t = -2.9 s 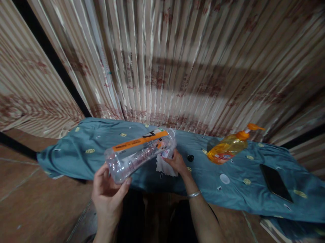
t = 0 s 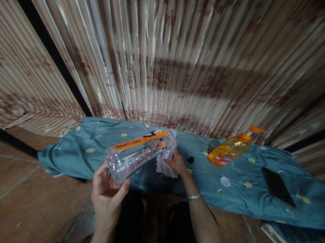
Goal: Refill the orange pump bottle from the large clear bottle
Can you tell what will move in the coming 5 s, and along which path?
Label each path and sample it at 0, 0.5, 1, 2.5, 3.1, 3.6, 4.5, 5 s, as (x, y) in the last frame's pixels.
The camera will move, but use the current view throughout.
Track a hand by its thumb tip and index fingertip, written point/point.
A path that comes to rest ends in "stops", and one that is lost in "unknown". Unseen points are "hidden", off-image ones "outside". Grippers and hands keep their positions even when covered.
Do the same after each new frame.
left hand: (133, 177)/(110, 164) (132, 180)/(109, 165) (132, 178)/(110, 164) (129, 174)/(109, 163) (128, 173)/(110, 160) (128, 171)/(111, 159) (126, 170)/(113, 159) (124, 170)/(109, 159)

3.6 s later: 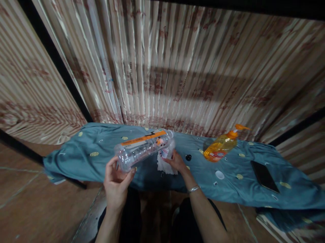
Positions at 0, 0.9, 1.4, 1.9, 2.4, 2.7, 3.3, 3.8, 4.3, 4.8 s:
left hand: (135, 166)/(120, 158) (133, 167)/(120, 158) (132, 166)/(117, 158) (130, 165)/(113, 157) (131, 166)/(115, 157) (132, 166)/(116, 156) (131, 164)/(115, 155) (130, 164)/(115, 153) (130, 165)/(116, 154) (131, 165)/(117, 155)

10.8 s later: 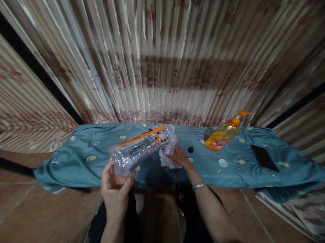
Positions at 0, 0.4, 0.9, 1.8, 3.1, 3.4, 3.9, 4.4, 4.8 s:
right hand: (166, 154)/(169, 145) (166, 154)/(169, 145) (166, 154)/(169, 146) (183, 148)/(183, 147) (165, 157)/(170, 143) (163, 151)/(169, 144) (165, 153)/(169, 147) stops

